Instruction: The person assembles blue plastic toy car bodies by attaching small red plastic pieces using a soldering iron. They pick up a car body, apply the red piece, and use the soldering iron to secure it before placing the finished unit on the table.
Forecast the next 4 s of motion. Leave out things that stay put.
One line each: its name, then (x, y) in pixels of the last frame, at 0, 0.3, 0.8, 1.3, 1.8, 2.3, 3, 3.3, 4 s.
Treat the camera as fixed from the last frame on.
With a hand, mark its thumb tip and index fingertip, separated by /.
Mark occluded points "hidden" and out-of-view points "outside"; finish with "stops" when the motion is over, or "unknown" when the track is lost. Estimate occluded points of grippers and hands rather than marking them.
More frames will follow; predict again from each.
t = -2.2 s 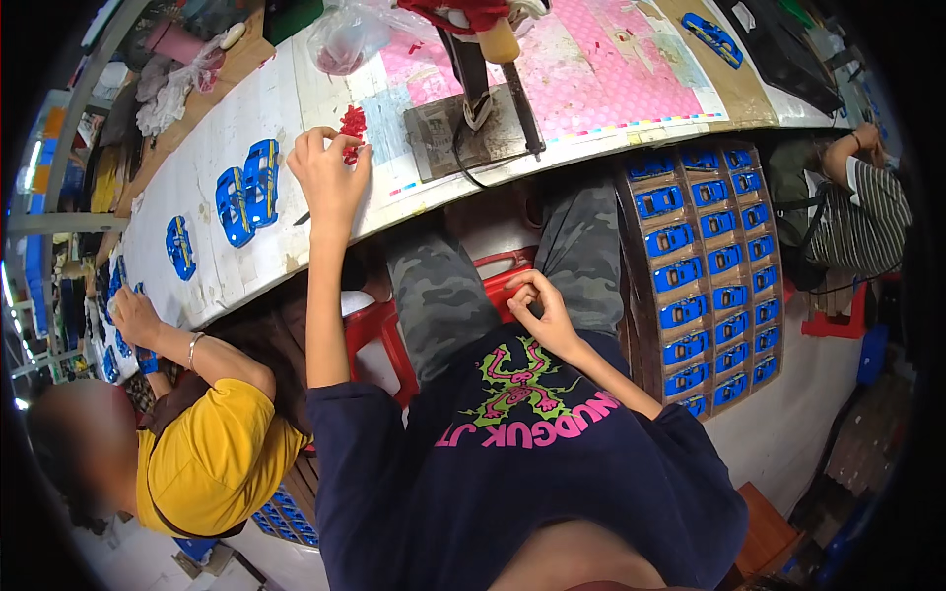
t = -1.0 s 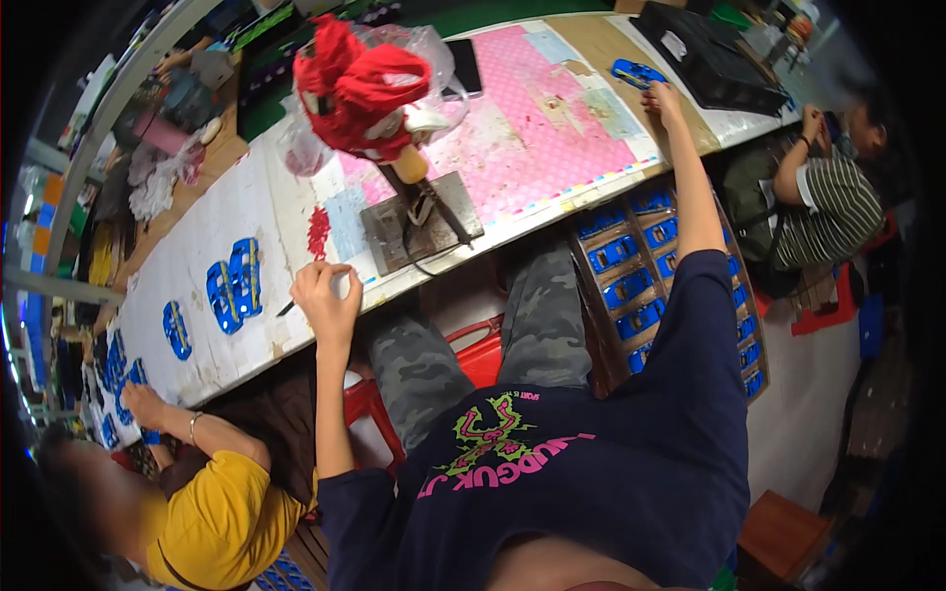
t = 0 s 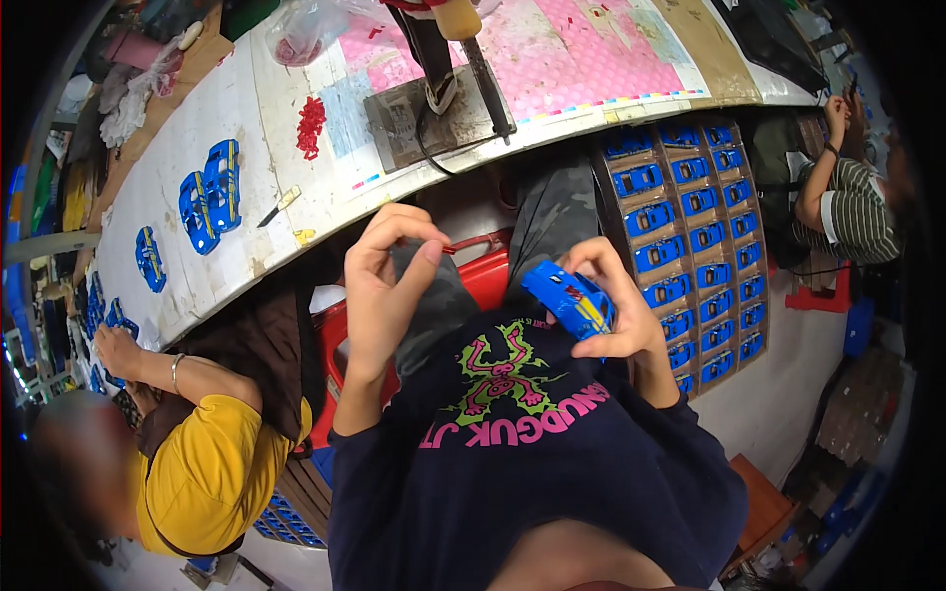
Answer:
blue toy car body: (568, 300) (640, 94) (643, 80) stops
small knife with pale handle: (279, 205) (279, 205) (279, 205) (279, 205) (275, 213) (361, 195) (357, 202) (352, 207) (291, 177)
small red plastic piece: (448, 248) (434, 246) (411, 269) (372, 308) (289, 281) (340, 194) (344, 190) (344, 192) (270, 242)
left hand: (438, 246)/(441, 244) (420, 246)/(429, 249) (404, 272)/(410, 268) (371, 315)/(366, 309) (283, 288)/(283, 278) (334, 195)/(330, 191) (340, 194)/(337, 196) (340, 195)/(336, 199) (268, 247)/(265, 250)
right hand: (572, 355)/(568, 258) (623, 104)/(651, 74) (557, 224)/(548, 223) (380, 312)/(382, 313) (301, 207)/(296, 198) (382, 195)/(396, 192) (378, 212)/(382, 201) (380, 224)/(376, 211) (323, 210)/(302, 166)

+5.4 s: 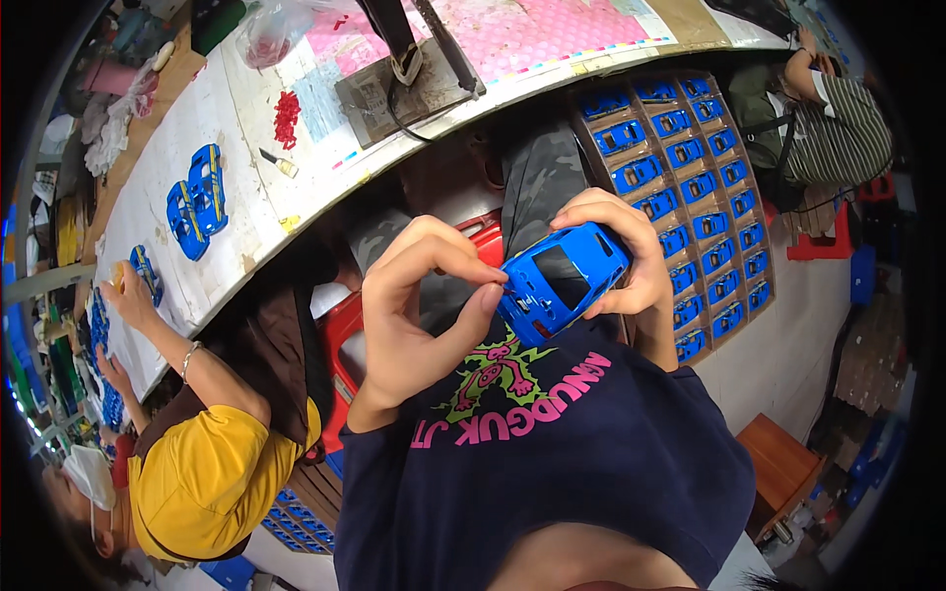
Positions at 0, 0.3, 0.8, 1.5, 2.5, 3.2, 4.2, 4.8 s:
blue toy car body: (563, 281) (562, 280) (561, 289) (558, 310) (513, 171) (523, 99) stops
small red plastic piece: (503, 284) (494, 272) (496, 284) (521, 318) hidden hidden hidden hidden
left hand: (491, 290)/(493, 277) (485, 283)/(484, 266) (494, 298)/(486, 281) (520, 338)/(502, 267) (466, 205)/(455, 183) (456, 149)/(462, 119) (448, 143)/(469, 107) unknown
right hand: (581, 319)/(561, 225) (584, 320)/(566, 222) (581, 328)/(565, 229) (588, 345)/(546, 247) (540, 192)/(534, 157) (520, 123)/(544, 76) (519, 129)/(542, 63) (519, 130)/(544, 62)

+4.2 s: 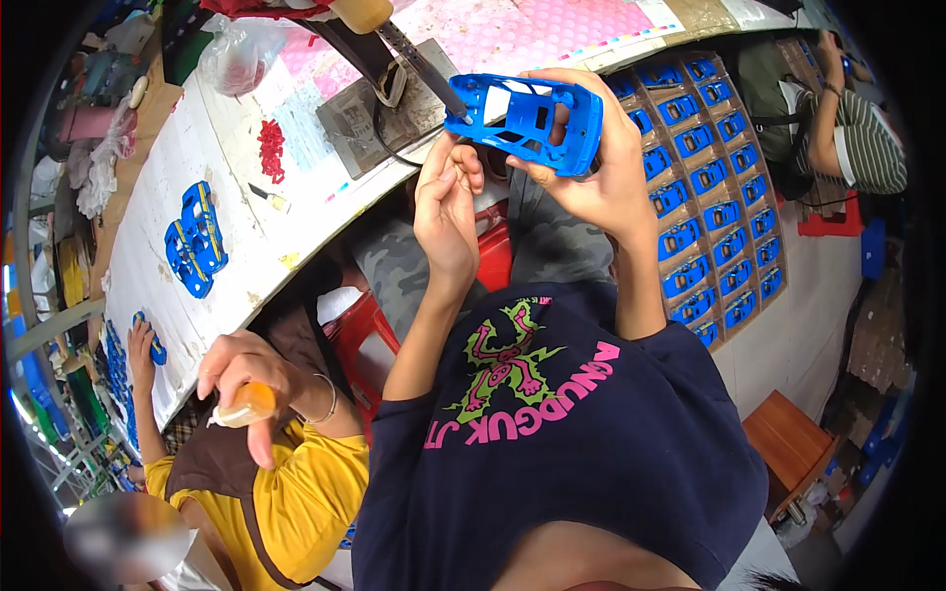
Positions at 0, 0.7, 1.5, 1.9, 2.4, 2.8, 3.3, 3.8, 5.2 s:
blue toy car body: (525, 121) (527, 121) (528, 118) (531, 115) (529, 211) (459, 269) (435, 278) (450, 275) (471, 334)
right hand: (519, 157)/(542, 80) (519, 157)/(544, 79) (520, 154)/(555, 77) (543, 140)/(570, 72) (558, 221)/(579, 179) (492, 280)/(514, 227) (466, 290)/(488, 228) (490, 276)/(508, 223) (466, 385)/(500, 309)

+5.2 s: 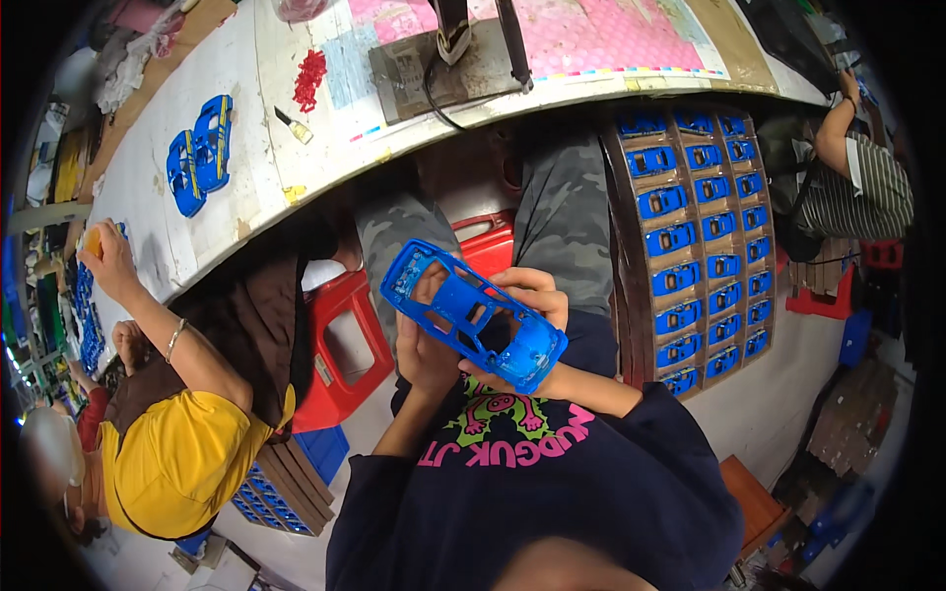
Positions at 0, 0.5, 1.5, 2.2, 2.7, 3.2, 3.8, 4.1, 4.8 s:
blue toy car body: (473, 315) (441, 344) (198, 153) (207, 143) stops
left hand: (399, 316)/(425, 258) (363, 341)/(410, 272) (247, 91)/(226, 86) (291, 60)/(290, 58) (275, 74)/(274, 72) (260, 71)/(263, 64) (278, 42)/(284, 35) (299, 27)/(306, 21) outside
right hand: (457, 368)/(514, 290) (439, 397)/(482, 326) (479, 369)/(480, 347) (619, 242)/(623, 233) (668, 135)/(671, 125) outside outside outside outside

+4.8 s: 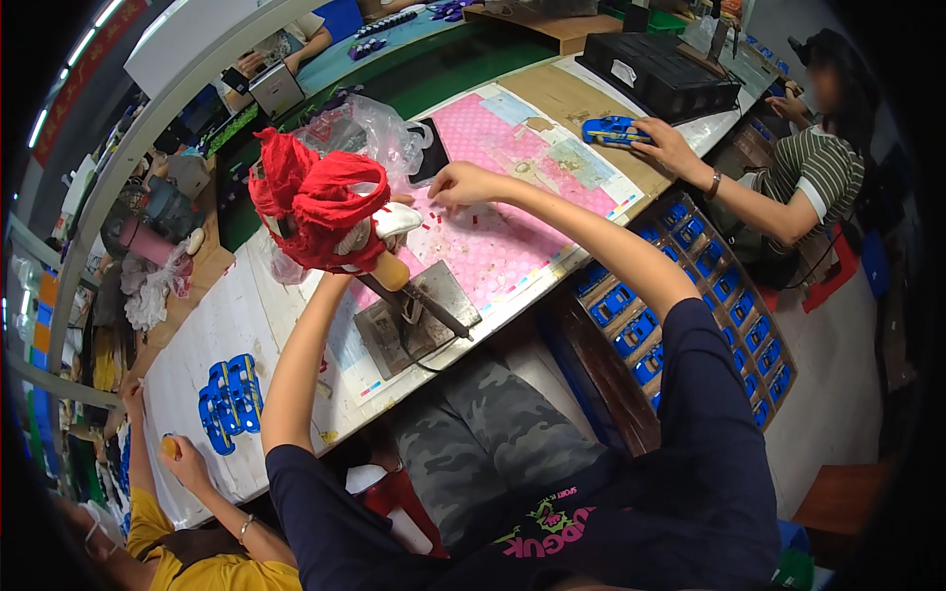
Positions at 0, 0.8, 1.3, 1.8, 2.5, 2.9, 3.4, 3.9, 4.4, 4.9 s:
blue toy car body: (615, 131) (596, 127) (594, 130) (593, 130) (591, 129) (650, 243) (593, 400) (579, 404) (580, 409) (612, 411)
small red plastic piece: hidden hidden hidden (473, 221) hidden hidden (497, 445) (516, 443) (528, 451) (542, 453)
left hand: (413, 227)/(420, 206) (362, 278)/(370, 265) (330, 292)/(333, 279) (462, 226)/(469, 216) (297, 233)/(291, 225) (266, 411)/(259, 395) (498, 454)/(482, 438) (514, 455)/(502, 445) (509, 464)/(497, 449) (540, 464)/(525, 459)
right hand: (441, 198)/(433, 200) (591, 130)/(609, 109) (590, 137)/(608, 115) (590, 138)/(607, 117) (583, 140)/(606, 116) (662, 236)/(654, 213) (631, 365)/(563, 371) (639, 376)/(580, 369) (642, 392)/(586, 374) (653, 440)/(615, 365)

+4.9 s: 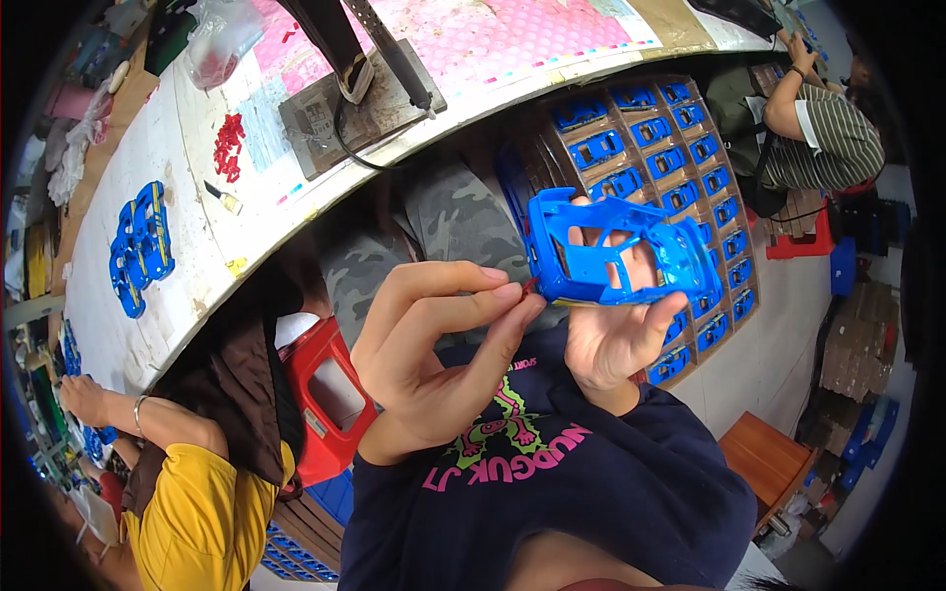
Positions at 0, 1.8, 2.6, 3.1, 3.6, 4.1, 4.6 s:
blue toy car body: (621, 251) (604, 296) (564, 260) (488, 193) (485, 128) (497, 140) (503, 144)
small red plastic piece: (528, 287) (583, 319) hidden hidden hidden hidden hidden
left hand: (520, 305)/(504, 292) (564, 326)/(572, 285) (525, 290)/(531, 265) (428, 213)/(426, 198) (381, 171)/(413, 143) (363, 169)/(421, 131) (367, 171)/(424, 129)
right hand: (691, 302)/(628, 192) (623, 234)/(550, 255) (607, 236)/(521, 229) (489, 231)/(509, 171) (479, 166)/(504, 98) (491, 175)/(503, 79) (485, 183)/(513, 81)

